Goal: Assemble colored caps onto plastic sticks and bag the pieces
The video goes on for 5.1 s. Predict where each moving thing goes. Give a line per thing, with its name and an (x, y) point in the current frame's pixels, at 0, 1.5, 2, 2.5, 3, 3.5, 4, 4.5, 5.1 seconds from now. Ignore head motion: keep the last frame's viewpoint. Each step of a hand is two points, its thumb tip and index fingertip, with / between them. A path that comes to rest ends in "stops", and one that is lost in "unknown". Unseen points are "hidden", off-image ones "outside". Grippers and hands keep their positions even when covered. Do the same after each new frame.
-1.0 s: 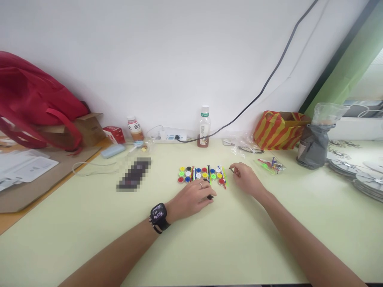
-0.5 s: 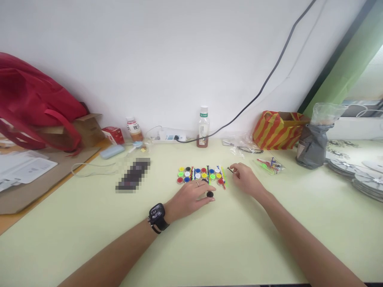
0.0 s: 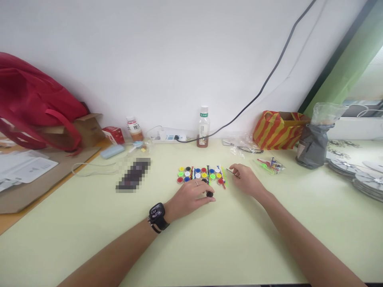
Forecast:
black cap: (209, 194) (217, 183) (218, 183) (213, 180) (214, 177) (212, 181) (216, 178) (217, 180) (254, 161)
black stick: (232, 171) (230, 172) (235, 164) (235, 175) (222, 173) (218, 180) (221, 182) (220, 183) (254, 161)
left hand: (215, 200)/(214, 196) (216, 191)/(221, 183) (216, 189)/(220, 184) (216, 185)/(215, 182) (216, 186)/(217, 176) (214, 187)/(216, 184) (214, 185)/(212, 179) (215, 186)/(213, 181) (216, 194)/(219, 180)
right hand: (237, 177)/(230, 171) (237, 177)/(236, 179) (239, 170)/(236, 170) (232, 174)/(234, 176) (220, 178)/(218, 180) (221, 179)/(221, 180) (224, 178)/(220, 169) (217, 183)/(215, 181) (254, 166)/(250, 165)

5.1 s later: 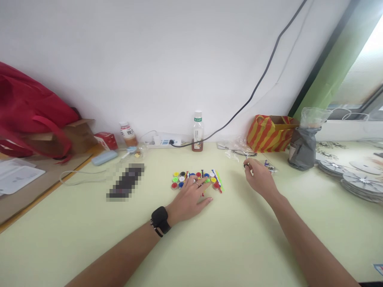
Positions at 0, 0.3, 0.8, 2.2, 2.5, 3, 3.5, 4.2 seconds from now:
black cap: (247, 165) (247, 175) stops
black stick: (247, 166) (246, 172) stops
green cap: (208, 181) (209, 182) (210, 195) (205, 191) (203, 183) (205, 189) (204, 185) (205, 189)
green stick: (219, 178) (219, 178) (224, 181) (235, 168) (219, 181) (210, 188) (207, 183) (210, 190)
left hand: (211, 200)/(214, 185) (210, 199)/(214, 190) (209, 197)/(213, 198) (207, 193)/(208, 189) (209, 191)/(207, 181) (210, 195)/(214, 188) (208, 191)/(205, 186) (208, 193)/(208, 189)
right hand: (248, 170)/(244, 169) (242, 175)/(238, 175) (227, 182)/(225, 185) (234, 168)/(231, 167) (220, 181)/(219, 179) (213, 192)/(213, 192) (211, 188)/(208, 181) (216, 184)/(217, 189)

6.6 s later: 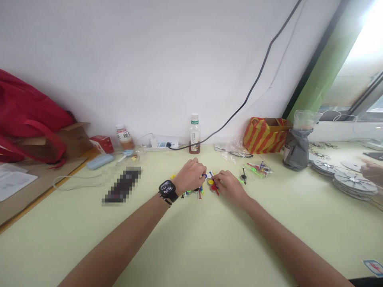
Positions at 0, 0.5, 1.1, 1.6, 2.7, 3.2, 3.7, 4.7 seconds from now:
blue cap: (204, 176) (199, 182) (193, 185) (196, 185) (199, 191) (201, 192) (202, 191) (226, 170)
blue stick: (212, 177) (214, 181) (215, 177) (208, 180) (205, 191) (203, 194) (204, 193) (226, 167)
left hand: (204, 175)/(204, 177) (199, 184)/(203, 181) (198, 188)/(200, 183) (203, 195)/(201, 183) (203, 195)/(206, 191) (204, 197)/(207, 192) (204, 195)/(203, 188) (200, 189)/(201, 183)
right hand: (217, 181)/(212, 182) (218, 179)/(216, 181) (219, 176)/(217, 178) (214, 179)/(217, 184) (208, 192)/(208, 194) (209, 190)/(210, 190) (213, 187)/(210, 173) (227, 172)/(228, 174)

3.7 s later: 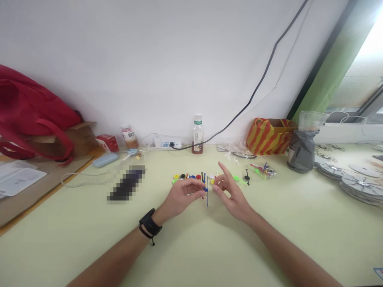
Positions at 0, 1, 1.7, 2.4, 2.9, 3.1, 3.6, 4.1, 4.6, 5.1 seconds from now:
blue cap: (205, 190) (230, 170) (237, 177) stops
blue stick: (208, 191) (229, 166) (234, 175) (237, 178) stops
red cap: (216, 188) (216, 188) (216, 188) (213, 201) (204, 195) (204, 191) (206, 191) (204, 189) (204, 192) (207, 191)
red stick: (219, 189) (219, 189) (219, 189) (218, 189) (223, 183) (210, 188) (202, 192) (203, 190) (206, 193) (209, 194)
left hand: (207, 194)/(206, 188) (203, 188)/(204, 182) (209, 204)/(215, 191) (212, 205)/(219, 201) (210, 200)/(209, 196) (210, 197)/(208, 189) (210, 198)/(212, 190) (208, 195)/(208, 188) (208, 197)/(207, 193) (207, 196)/(207, 188)
right hand: (217, 186)/(213, 172) (230, 173)/(231, 174) (236, 177)/(233, 176) (222, 186)/(219, 189) (221, 180)/(223, 187) (213, 188)/(211, 195) (211, 192)/(208, 194) (213, 190)/(210, 190) (213, 190)/(212, 191) (218, 184)/(216, 173)

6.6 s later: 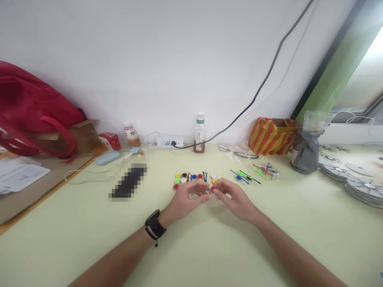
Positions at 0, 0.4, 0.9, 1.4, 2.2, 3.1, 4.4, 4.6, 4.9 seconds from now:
red cap: (212, 191) (239, 168) (236, 179) hidden hidden hidden (240, 177) stops
red stick: (214, 191) (238, 165) (232, 177) (236, 172) stops
yellow cap: (215, 180) (215, 180) (215, 180) (215, 180) (215, 180) (215, 180) (205, 190) stops
yellow stick: hidden (225, 182) (225, 182) (224, 184) (228, 180) (226, 178) (222, 187) (223, 185) (220, 192)
left hand: (212, 197)/(212, 189) (208, 201)/(214, 196) (213, 214)/(217, 199) (214, 216)/(217, 200) (214, 216)/(217, 200) (213, 216)/(216, 202) (209, 194)/(209, 190) (209, 193)/(209, 189) (211, 195)/(209, 184)
right hand: (215, 189)/(214, 191) (239, 173)/(238, 175) (238, 181)/(238, 183) (224, 182)/(219, 181) (226, 179)/(223, 178) (223, 179)/(224, 180) (221, 181)/(218, 186) (222, 180)/(217, 187) (217, 186)/(219, 191)

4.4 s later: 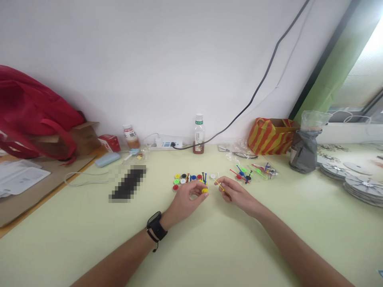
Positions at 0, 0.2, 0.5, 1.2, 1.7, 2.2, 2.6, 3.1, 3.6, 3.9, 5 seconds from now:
yellow cap: (205, 191) (205, 189) (205, 188) (206, 191) (207, 196) (209, 192) (207, 190) (209, 191) (241, 164) (231, 183) hidden
yellow stick: (221, 187) (222, 185) (219, 192) (214, 189) (212, 192) (212, 199) (208, 195) (210, 199) (241, 163) (230, 183) hidden
white stick: (218, 175) (218, 175) (218, 175) (218, 175) (218, 175) (218, 175) (218, 175) (218, 175) (218, 175) (218, 175) (217, 183)
right hand: (220, 182)/(217, 187) (221, 180)/(217, 187) (216, 186)/(218, 191) (213, 190)/(213, 192) (213, 191)/(215, 191) (217, 186)/(214, 175) (214, 190)/(227, 205) (210, 194)/(209, 195) (242, 169)/(241, 167) (234, 184)/(233, 189) (224, 187)/(221, 186)

